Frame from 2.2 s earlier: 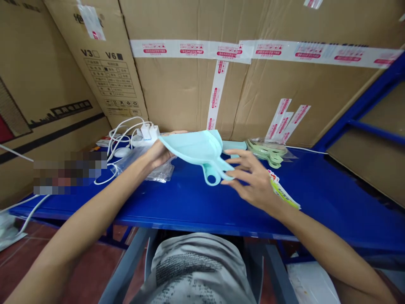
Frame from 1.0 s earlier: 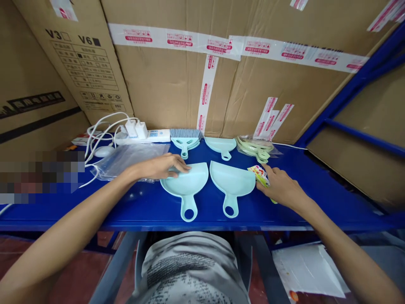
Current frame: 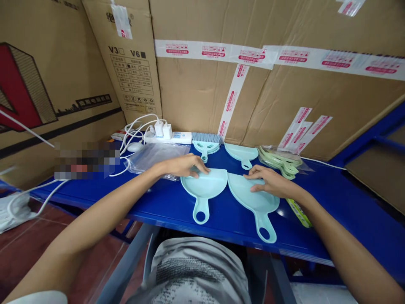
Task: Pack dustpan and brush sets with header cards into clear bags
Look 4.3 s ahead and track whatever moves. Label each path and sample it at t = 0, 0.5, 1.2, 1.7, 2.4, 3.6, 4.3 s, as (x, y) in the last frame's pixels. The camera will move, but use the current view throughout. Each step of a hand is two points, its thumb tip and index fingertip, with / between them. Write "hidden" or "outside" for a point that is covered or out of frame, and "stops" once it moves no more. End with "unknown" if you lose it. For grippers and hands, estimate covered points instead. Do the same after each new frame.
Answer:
light blue hand brush: hidden hidden (232, 146) (219, 177) (206, 185) (203, 183) (203, 182)
light blue hand brush: hidden hidden (241, 145) (249, 184) (257, 192) (251, 192) (252, 190)
left hand: (199, 178)/(210, 176) (203, 162)/(203, 160) (228, 165)/(226, 166) (194, 191)/(216, 194) (201, 228)/(206, 220) (189, 199)/(214, 197) (188, 190)/(205, 184)
right hand: (247, 188)/(242, 179) (252, 166)/(248, 168) (246, 164)/(240, 150) (275, 193)/(263, 187) (279, 205)/(254, 200) (267, 213)/(244, 202) (289, 192)/(289, 186)

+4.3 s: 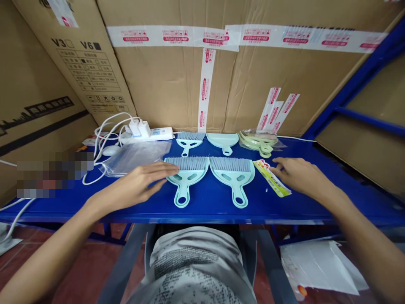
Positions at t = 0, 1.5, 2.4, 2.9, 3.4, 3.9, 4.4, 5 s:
yellow-green header card: hidden (200, 139) (191, 163) stops
yellow-green header card: hidden (229, 141) (253, 157) (234, 163) (231, 163) stops
left hand: (167, 183)/(184, 175) (198, 147)/(200, 136) (185, 168)/(193, 160) (185, 166)/(193, 160) (185, 167)/(192, 161) (182, 161)/(185, 153) (179, 151)/(181, 148) (187, 155)/(188, 157)
right hand: (266, 168)/(267, 164) (219, 137)/(220, 135) (245, 137)/(238, 136) (236, 157)/(236, 155) (230, 169)/(223, 159) (230, 163)/(226, 154) (228, 157)/(229, 156) (223, 157)/(221, 159)

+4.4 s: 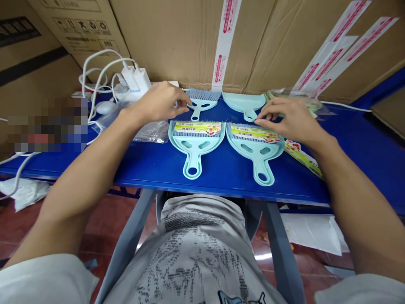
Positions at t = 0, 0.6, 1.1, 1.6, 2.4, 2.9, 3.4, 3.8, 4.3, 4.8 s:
light blue dustpan: (196, 141) (196, 141) (196, 141) (196, 141) (194, 140) (193, 143) (193, 148) (192, 150) (200, 146) (211, 132)
light blue hand brush: (196, 141) (196, 141) (196, 141) (196, 141) (194, 142) (194, 143) (193, 147) (193, 151) (198, 148) (207, 135)
yellow-green header card: (197, 128) (200, 128) (200, 129) (201, 129) (202, 128) (199, 129) (198, 134) (198, 133) (209, 125) (230, 126)
left hand: (189, 112)/(192, 108) (199, 119)/(200, 121) (204, 135)/(208, 132) (204, 126)/(210, 124) (196, 135)/(200, 122) (196, 137)/(196, 121) (194, 143)/(190, 128) (192, 143)/(188, 124) (200, 123)/(200, 99) (215, 110)/(216, 98)
right hand: (255, 122)/(255, 123) (249, 123)/(244, 126) (255, 117)/(249, 121) (233, 121)/(229, 121) (214, 151)/(209, 124) (215, 153)/(208, 125) (216, 159)/(210, 128) (218, 162)/(208, 125) (208, 126)/(214, 119) (233, 123)/(217, 112)

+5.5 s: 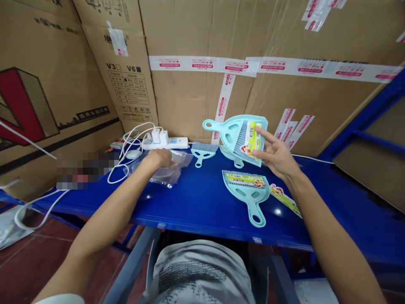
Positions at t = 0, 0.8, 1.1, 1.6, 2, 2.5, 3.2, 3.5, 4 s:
light blue dustpan: (241, 139) (246, 139) (242, 162) (229, 181) (200, 185) (223, 151) (224, 155) (224, 155) (229, 157)
light blue hand brush: (237, 137) (242, 136) (237, 163) (222, 183) (195, 186) (219, 149) (220, 154) (219, 154) (225, 156)
yellow-green header card: (252, 140) (258, 140) (254, 161) (236, 177) (214, 181) (234, 153) (233, 156) (233, 151) (242, 156)
clear plastic bag: (163, 166) (200, 186) (197, 202) (193, 212) (179, 195) (203, 146) (206, 153) (209, 154) (218, 159)
left hand: (178, 167)/(170, 160) (196, 169)/(201, 165) (199, 180)/(206, 178) (212, 185)/(214, 180) (207, 173)/(211, 154) (199, 143)/(200, 135) (198, 145)/(203, 143) (200, 151)/(204, 148) (201, 152)/(205, 154)
right hand: (251, 154)/(253, 126) (258, 157)/(257, 127) (260, 176)/(243, 146) (247, 191)/(226, 164) (221, 194)/(208, 164) (235, 164)/(237, 137) (230, 165)/(235, 140) (240, 148)/(249, 138) (241, 155)/(250, 137)

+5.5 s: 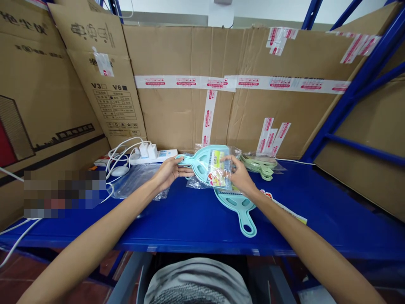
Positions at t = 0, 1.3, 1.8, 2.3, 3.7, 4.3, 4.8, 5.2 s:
light blue dustpan: (209, 166) (267, 132) (273, 152) (264, 159) (255, 162) stops
light blue dustpan: (237, 198) (237, 198) (237, 198) (237, 198) (212, 196) (207, 191) (216, 165) (226, 156)
light blue hand brush: (206, 165) (263, 132) (273, 155) (265, 160) (261, 162) stops
light blue hand brush: (237, 199) (237, 199) (237, 199) (237, 199) (211, 199) (207, 193) (216, 162) (226, 154)
yellow-green header card: (218, 168) (277, 133) (276, 148) hidden hidden hidden hidden hidden
yellow-green header card: (234, 189) (234, 189) (234, 189) (234, 189) (217, 191) (218, 191) (224, 165) (232, 155)
clear plastic bag: (212, 167) (271, 131) (276, 154) (267, 157) (261, 160) stops
clear plastic bag: hidden (142, 181) (142, 181) (142, 181) (142, 181) (142, 181) (149, 180) (158, 182)
left hand: (186, 158)/(191, 159) (190, 157)/(197, 157) (195, 171)/(198, 169) (196, 170)/(197, 171) (208, 185)/(203, 180) (195, 187)/(198, 174) (164, 165)/(158, 166) (154, 172)/(156, 169)
right hand: (217, 172)/(220, 161) (276, 135)/(273, 126) (274, 143)/(269, 144) (267, 149)/(264, 146) (217, 219)/(217, 175) (217, 174)/(218, 165) (224, 175)/(226, 155) (233, 166)/(236, 148)

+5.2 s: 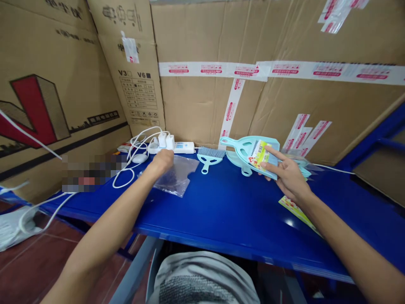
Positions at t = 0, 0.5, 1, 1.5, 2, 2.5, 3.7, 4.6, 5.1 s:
light blue dustpan: (256, 155) (284, 140) (262, 166) (255, 179) (228, 208) (245, 162) (242, 171) stops
light blue hand brush: (251, 152) (278, 137) (255, 166) (248, 181) (221, 211) (239, 160) (236, 169) stops
yellow-green header card: (260, 155) (290, 141) (269, 169) (262, 182) (238, 209) (254, 165) (249, 171) (244, 171) (246, 173)
clear plastic bag: (175, 174) (217, 198) (212, 214) (216, 222) (212, 227) (223, 168) (233, 175) (240, 176) (250, 178)
left hand: (171, 164)/(173, 160) (217, 171)/(224, 166) (215, 184)/(217, 189) (223, 189)/(225, 190) (226, 198)/(229, 194) (206, 147)/(207, 152) (213, 161)/(219, 157) (211, 160)/(218, 162) (210, 160)/(218, 162)
right hand: (258, 166)/(262, 146) (290, 152)/(291, 133) (275, 182)/(264, 156) (271, 195)/(251, 165) (246, 216)/(224, 184) (257, 177)/(253, 150) (254, 174)/(253, 157) (258, 165)/(263, 151) (251, 168)/(256, 157)

